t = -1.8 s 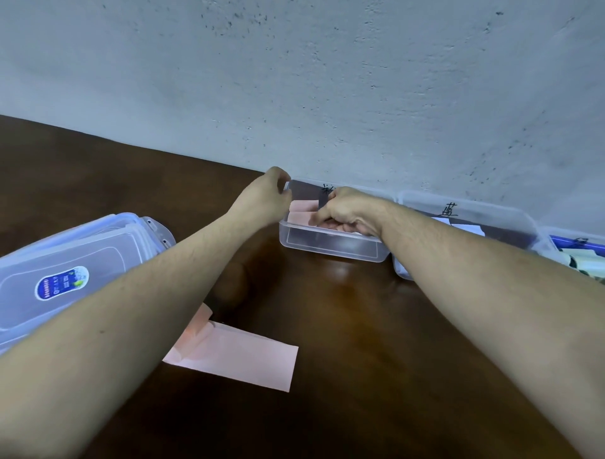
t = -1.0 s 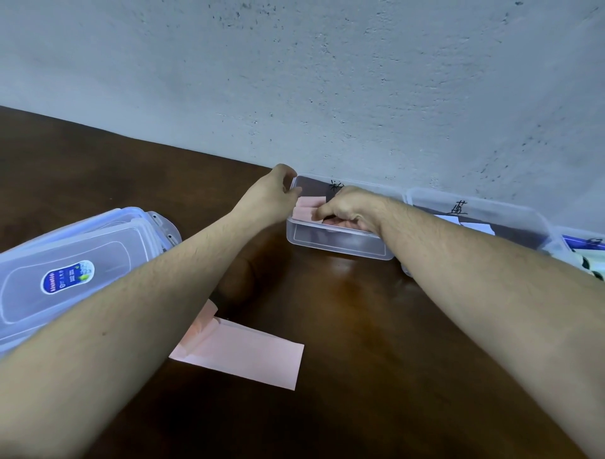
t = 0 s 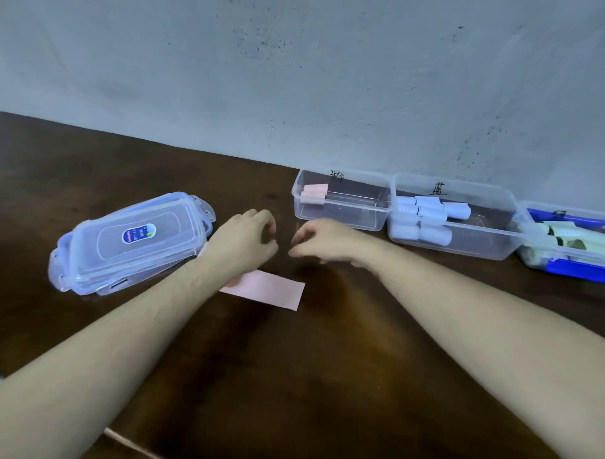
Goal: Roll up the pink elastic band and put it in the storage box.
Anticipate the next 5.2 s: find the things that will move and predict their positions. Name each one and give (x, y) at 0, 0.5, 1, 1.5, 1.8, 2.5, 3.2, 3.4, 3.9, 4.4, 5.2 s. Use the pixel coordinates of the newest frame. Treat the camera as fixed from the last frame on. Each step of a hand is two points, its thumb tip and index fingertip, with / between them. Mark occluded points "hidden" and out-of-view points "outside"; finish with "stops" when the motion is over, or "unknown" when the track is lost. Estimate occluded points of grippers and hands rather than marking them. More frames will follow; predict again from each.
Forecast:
pink elastic band: (262, 288) (261, 292) (329, 330) (463, 349) (545, 374) outside (533, 392) (519, 398) (528, 412) (575, 438) (582, 449)
left hand: (275, 238)/(272, 231) (233, 268)/(241, 254) (341, 287)/(357, 263) (496, 318)/(484, 300) (590, 358)/(565, 335) (590, 322)/(594, 303) (477, 283)/(498, 292) (486, 296)/(489, 280) (527, 309)/(544, 294) outside outside
right hand: (286, 251)/(290, 245) (275, 300)/(280, 293) (354, 331)/(368, 312) (492, 313)/(473, 302) (563, 318)/(547, 308) outside (554, 386)/(531, 367) (558, 423)/(531, 368) (565, 441)/(573, 423) outside outside

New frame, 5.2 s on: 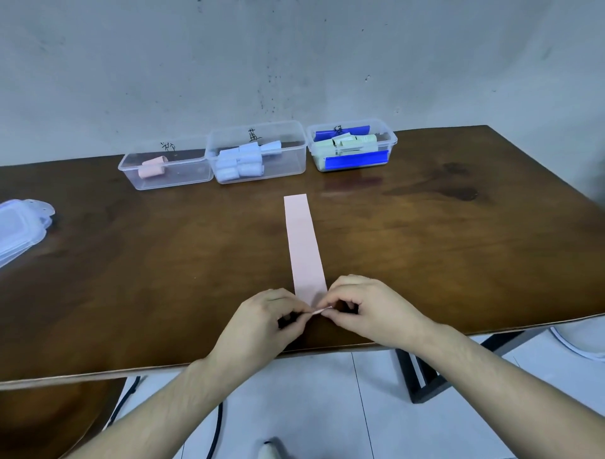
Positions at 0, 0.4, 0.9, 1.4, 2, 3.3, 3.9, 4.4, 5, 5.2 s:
pink elastic band: (305, 256) (304, 254) (303, 254) (302, 255) (302, 252) (301, 246) (302, 243) (301, 241) stops
left hand: (310, 320)/(314, 314) (305, 310)/(309, 308) (305, 312)/(311, 309) (307, 312)/(311, 312) (303, 301)/(309, 306) (301, 291)/(306, 287) (303, 293)/(308, 285) (300, 279)/(307, 275) (299, 277)/(305, 268) (296, 276)/(304, 269)
right hand: (324, 313)/(316, 309) (326, 306)/(321, 308) (319, 312)/(318, 308) (319, 309)/(314, 306) (320, 304)/(315, 305) (318, 295)/(311, 292) (318, 289)/(310, 282) (317, 285)/(309, 277) (316, 277)/(308, 269) (313, 272)/(306, 265)

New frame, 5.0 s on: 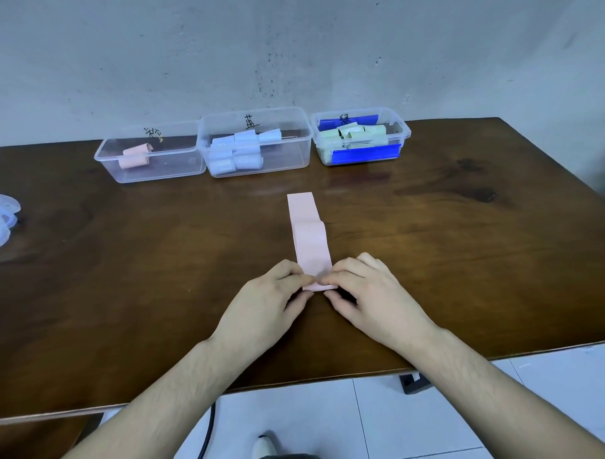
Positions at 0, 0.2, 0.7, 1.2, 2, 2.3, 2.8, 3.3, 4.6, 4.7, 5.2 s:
pink elastic band: (310, 246) (310, 245) (309, 240) (314, 266) (315, 265) (314, 263) (313, 256) (312, 257) (317, 283) (318, 282) (315, 274)
left hand: (309, 292)/(315, 281) (306, 290)/(314, 282) (308, 279)/(314, 267) (310, 316)/(314, 307) (305, 307)/(313, 295) (307, 304)/(314, 291) (305, 294)/(312, 276) (303, 289)/(311, 278) (307, 311)/(315, 295) (308, 306)/(317, 292) (311, 297)/(317, 281)
right hand: (328, 291)/(318, 281) (326, 286)/(316, 276) (328, 278)/(318, 264) (333, 311)/(323, 301) (333, 304)/(321, 281) (332, 298)/(321, 285) (330, 289)/(319, 272) (327, 286)/(319, 274) (329, 304)/(318, 295) (328, 300)/(316, 289) (328, 283)/(318, 277)

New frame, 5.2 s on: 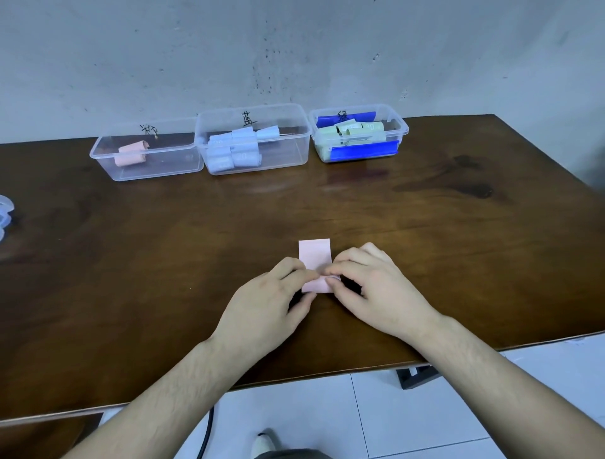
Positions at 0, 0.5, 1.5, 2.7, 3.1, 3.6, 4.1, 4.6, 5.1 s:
pink elastic band: (317, 270) (317, 265) (316, 255) (304, 224) (250, 207) (160, 177) (115, 130) (127, 155) (129, 165)
left hand: (313, 293)/(318, 276) (309, 290)/(313, 265) (303, 262)/(311, 245) (290, 220)/(289, 201) (241, 195)/(261, 199) (172, 179)/(181, 176) (61, 133)/(78, 132) (93, 135)/(95, 137) (96, 138)/(99, 141)
right hand: (330, 278)/(319, 273) (327, 286)/(317, 265) (326, 264)/(315, 249) (311, 226)/(306, 210) (249, 222)/(241, 193) (151, 182)/(136, 162) (99, 129)/(99, 121) (138, 154)/(133, 141) (136, 166)/(129, 153)

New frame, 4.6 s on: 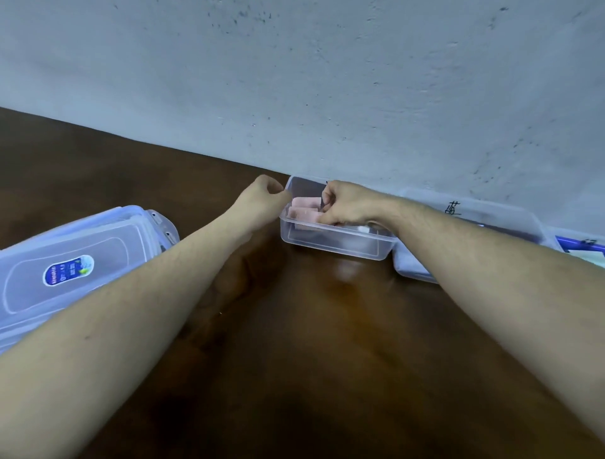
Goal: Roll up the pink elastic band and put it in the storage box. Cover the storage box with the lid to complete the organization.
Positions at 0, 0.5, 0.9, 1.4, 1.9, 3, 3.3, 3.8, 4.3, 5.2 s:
pink elastic band: (308, 218) (305, 228) (300, 229) stops
clear lid with blue label: (68, 270) (68, 270) (68, 270) (68, 270) (68, 270) (213, 249) (313, 236) (561, 252) outside outside
left hand: (288, 190)/(284, 188) (286, 192)/(283, 192) (287, 190)/(281, 191) (279, 198)/(268, 196) (179, 264)/(182, 268) (135, 261)/(113, 246) (248, 242)/(229, 219) (530, 255)/(479, 213) outside outside
right hand: (325, 223)/(325, 208) (313, 233)/(315, 219) (304, 236)/(309, 224) (315, 201)/(335, 193) (200, 270)/(207, 272) (278, 237)/(278, 240) (386, 235)/(390, 224) outside outside outside

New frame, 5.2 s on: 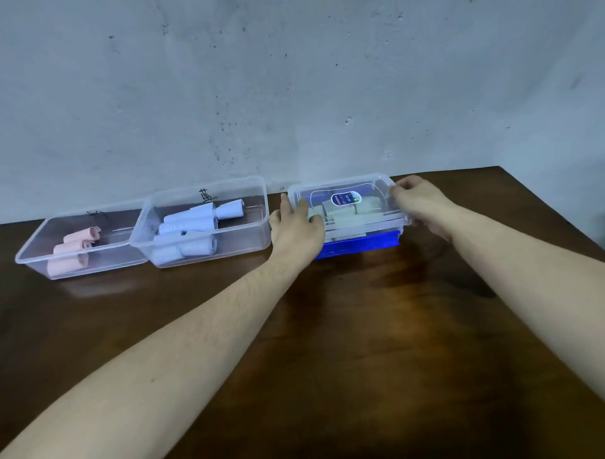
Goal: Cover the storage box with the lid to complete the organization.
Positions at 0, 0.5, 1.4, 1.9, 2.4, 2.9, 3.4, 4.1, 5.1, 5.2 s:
clear lid with blue label: (346, 200) (343, 201) (340, 203) (337, 202) (364, 191) stops
clear lid with blue rim: outside outside outside outside outside outside outside outside (203, 194) (204, 195)
clear storage box with blue latches: (350, 222) (348, 222) (344, 224) (342, 222) (369, 206) stops
left hand: (309, 213)/(301, 196) (312, 224)/(334, 204) (339, 232)/(341, 214) (332, 233)/(333, 217) (199, 284)/(205, 275) outside outside outside (123, 228)/(120, 215) (127, 221)/(126, 208)
right hand: (393, 187)/(391, 192) (381, 184)/(387, 168) (331, 168)/(337, 175) (322, 170)/(329, 184) (179, 221)/(171, 226) outside outside outside (261, 178)/(258, 177) (261, 176)/(262, 177)

